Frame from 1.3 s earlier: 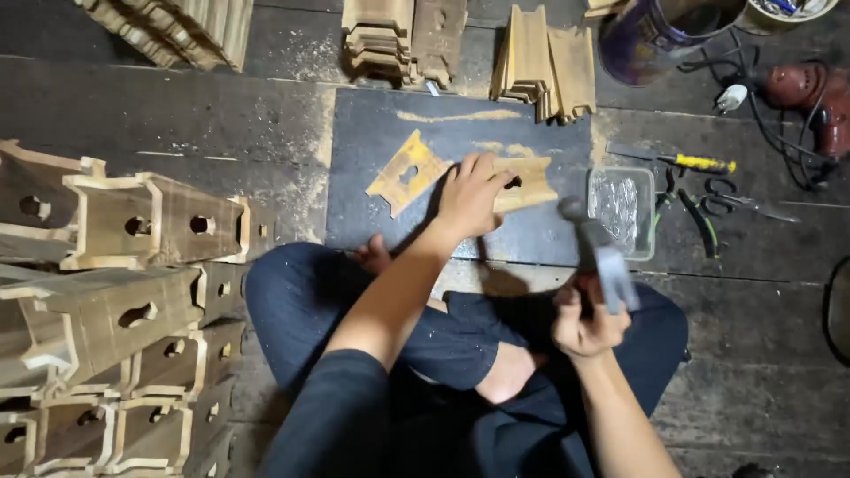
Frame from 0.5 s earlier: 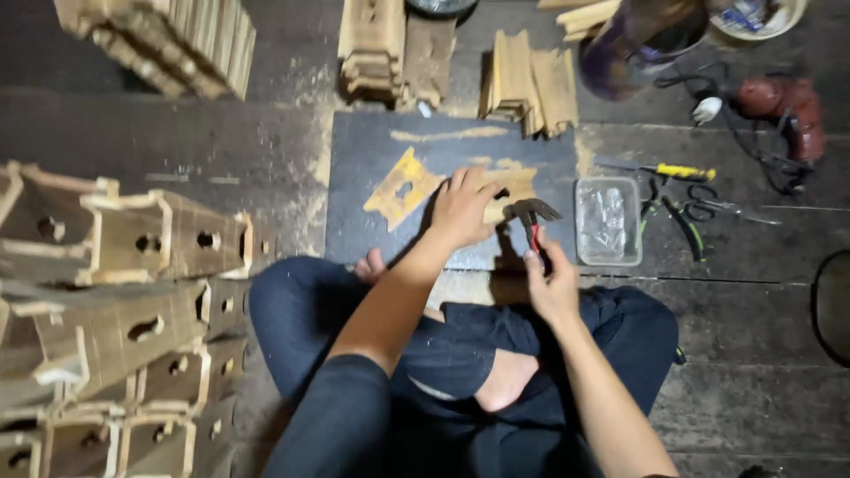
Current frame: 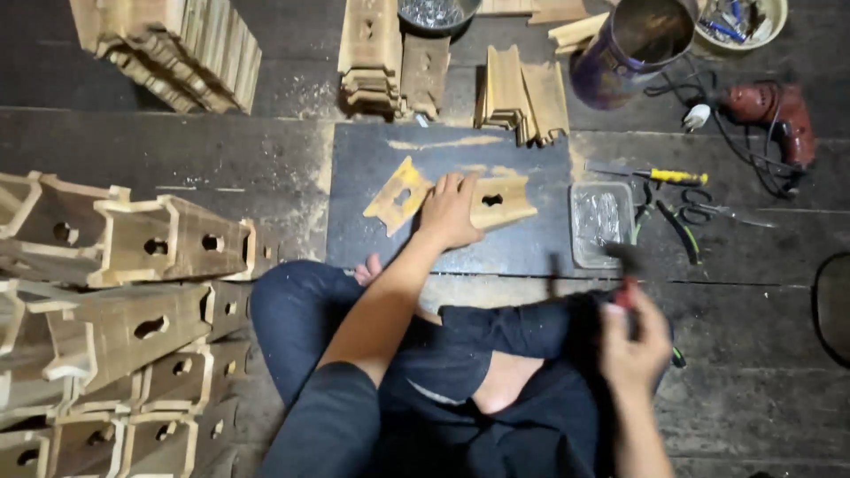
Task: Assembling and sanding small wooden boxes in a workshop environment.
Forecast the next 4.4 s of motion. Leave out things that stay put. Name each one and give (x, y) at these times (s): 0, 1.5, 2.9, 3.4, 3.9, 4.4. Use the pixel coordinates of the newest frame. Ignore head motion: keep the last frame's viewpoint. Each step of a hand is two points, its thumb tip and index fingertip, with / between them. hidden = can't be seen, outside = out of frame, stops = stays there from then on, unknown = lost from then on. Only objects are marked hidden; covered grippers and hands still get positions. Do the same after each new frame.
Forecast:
claw hammer with red and black handle: (626, 281) (695, 350) stops
small wooden box with keyhole cutouts: (494, 202) (486, 229) (499, 232) (498, 229) (496, 230) (500, 224)
yellow-stained wooden panel: (401, 197) (407, 196) (502, 225) (502, 222) (500, 223) (504, 216)
left hand: (481, 236)/(476, 174) (428, 213)/(391, 167) (488, 255)/(509, 201) (493, 252)/(506, 233) (494, 255)/(498, 236) (498, 247)/(507, 227)
right hand: (613, 307)/(629, 289) (491, 264)/(515, 218) (588, 244)/(602, 229) (586, 243)/(588, 230) stops

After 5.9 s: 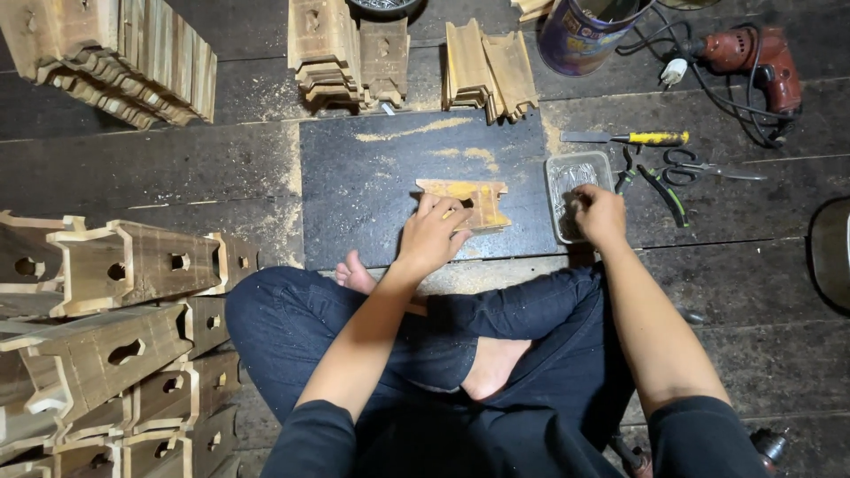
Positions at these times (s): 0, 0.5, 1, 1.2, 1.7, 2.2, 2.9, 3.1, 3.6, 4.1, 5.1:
claw hammer with red and black handle: (693, 319) (693, 319) (693, 319) (693, 319) (693, 319) (693, 319) (693, 319) (693, 319) (687, 326) (732, 299) (524, 237)
right hand: (578, 204)/(575, 194) (540, 210)/(528, 205) (502, 224)/(495, 203) (500, 225)/(493, 206) (501, 231)/(490, 222) (507, 229)/(502, 214) (509, 231)/(504, 219) (509, 229)/(505, 219) (668, 309)/(687, 301) (696, 309)/(730, 297) (517, 263)/(521, 243)

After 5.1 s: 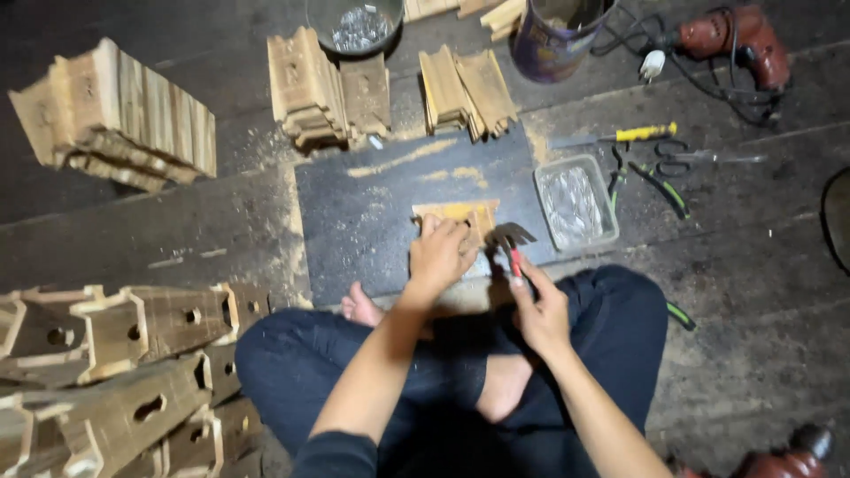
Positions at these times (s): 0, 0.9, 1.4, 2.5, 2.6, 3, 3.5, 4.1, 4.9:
claw hammer with red and black handle: (513, 255) (519, 261) (721, 333) (690, 333) stops
small wooden box with keyhole cutouts: (456, 230) (456, 229) (436, 235) (459, 223) (460, 221) (464, 221) (472, 221) stops
yellow-stained wooden panel: (457, 223) (457, 223) (436, 230) (463, 217) (463, 214) (466, 215) stops
left hand: (476, 253)/(465, 242) (475, 255)/(466, 242) (418, 249)/(393, 228) (450, 255)/(411, 211) (448, 250)/(416, 207) (452, 251)/(432, 210) (455, 244)/(444, 216) (464, 257)/(442, 215) (461, 253)/(440, 217)
right hand: (516, 278)/(517, 257) (526, 285)/(527, 268) (706, 354)/(733, 333) (505, 230)/(506, 224) (505, 231)/(507, 227) (511, 235)/(508, 229) (569, 216)/(576, 210) (570, 202)/(571, 201) (550, 200)/(550, 192)

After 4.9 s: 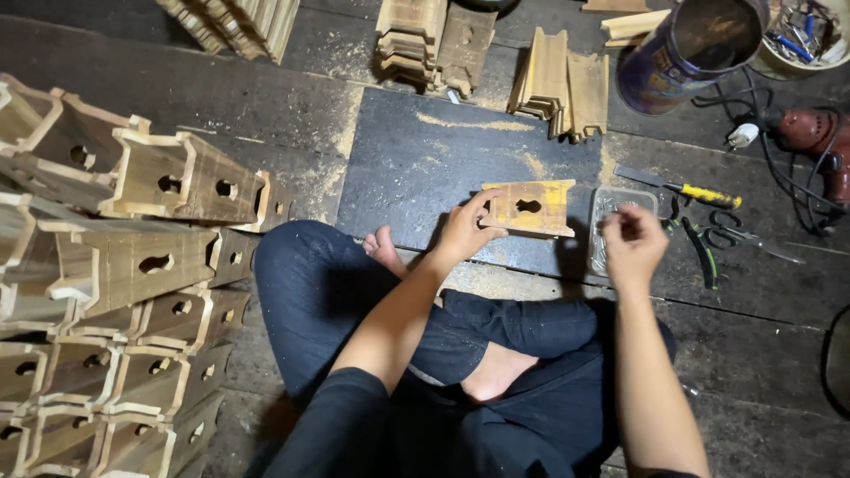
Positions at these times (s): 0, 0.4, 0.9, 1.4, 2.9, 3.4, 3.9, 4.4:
claw hammer with red and black handle: (689, 390) (689, 390) (689, 390) (689, 390) hidden (659, 403) (590, 267) (528, 240)
left hand: (505, 234)/(500, 192) (503, 235)/(500, 191) (493, 231)/(497, 191) (499, 233)/(497, 199) (503, 232)/(496, 191) (503, 231)/(496, 192) (497, 233)/(493, 204) (494, 231)/(489, 210)
right hand: (613, 218)/(617, 210) (508, 220)/(509, 219) (500, 221)/(500, 223) (512, 225)/(510, 212) (705, 330)/(713, 329) (630, 402)/(660, 406) (585, 298)/(601, 280) (529, 273)/(536, 257)

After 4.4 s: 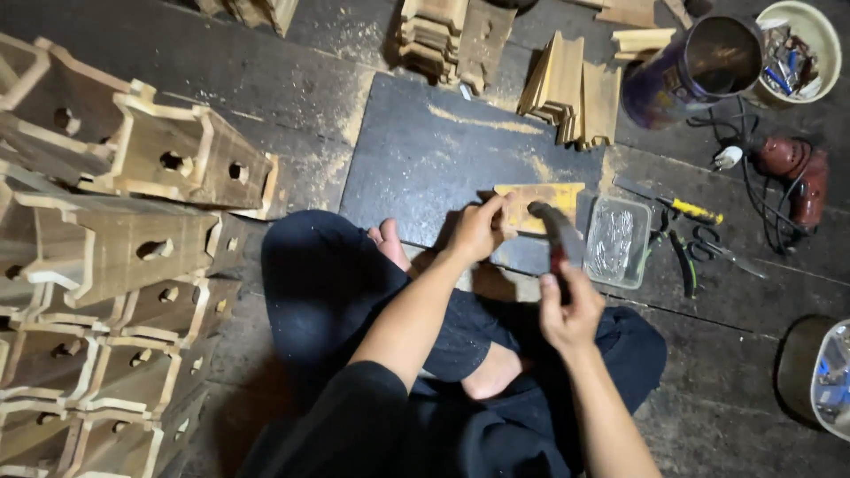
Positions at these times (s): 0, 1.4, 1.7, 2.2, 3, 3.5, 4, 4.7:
claw hammer with red and black handle: (558, 250) (550, 252) (608, 291) (625, 443) (632, 450) (632, 450) hidden hidden
left hand: (508, 235)/(507, 214) (515, 202)/(511, 224) (512, 231)/(507, 197) (558, 248)/(575, 177) (534, 256)/(558, 227) (501, 253)/(521, 198) (489, 244)/(512, 195) (491, 243)/(511, 195)
right hand: (548, 280)/(556, 265) (542, 281)/(546, 272) (589, 307)/(603, 287) (613, 446)/(626, 441) (613, 263)/(613, 259) (633, 248)/(636, 233) (537, 235)/(527, 220) (520, 229)/(517, 208)

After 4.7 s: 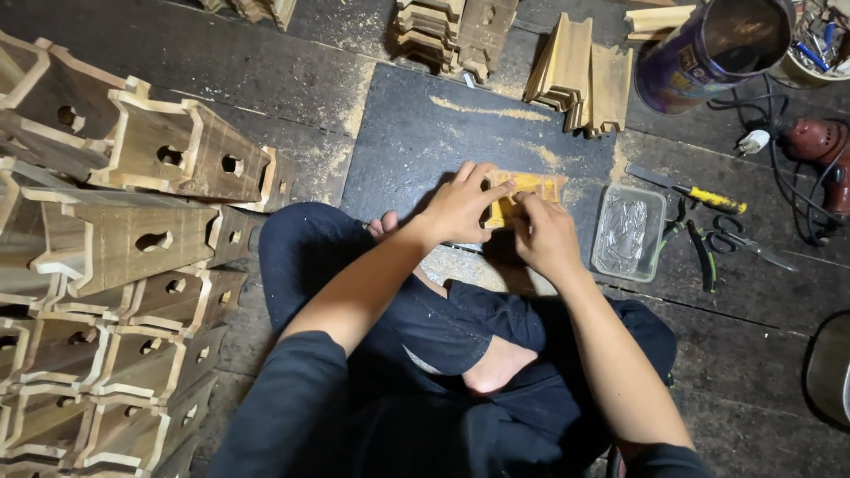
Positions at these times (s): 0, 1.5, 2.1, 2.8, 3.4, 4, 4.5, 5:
claw hammer with red and black handle: hidden hidden hidden (632, 465) (631, 447) (730, 372) (603, 243) (560, 241)
right hand: (517, 222)/(514, 200) (509, 221)/(511, 223) (512, 224)/(509, 223) (639, 395)/(643, 390) (600, 439)/(640, 430) (678, 367)/(710, 351) (558, 272)/(575, 248) (530, 270)/(539, 247)

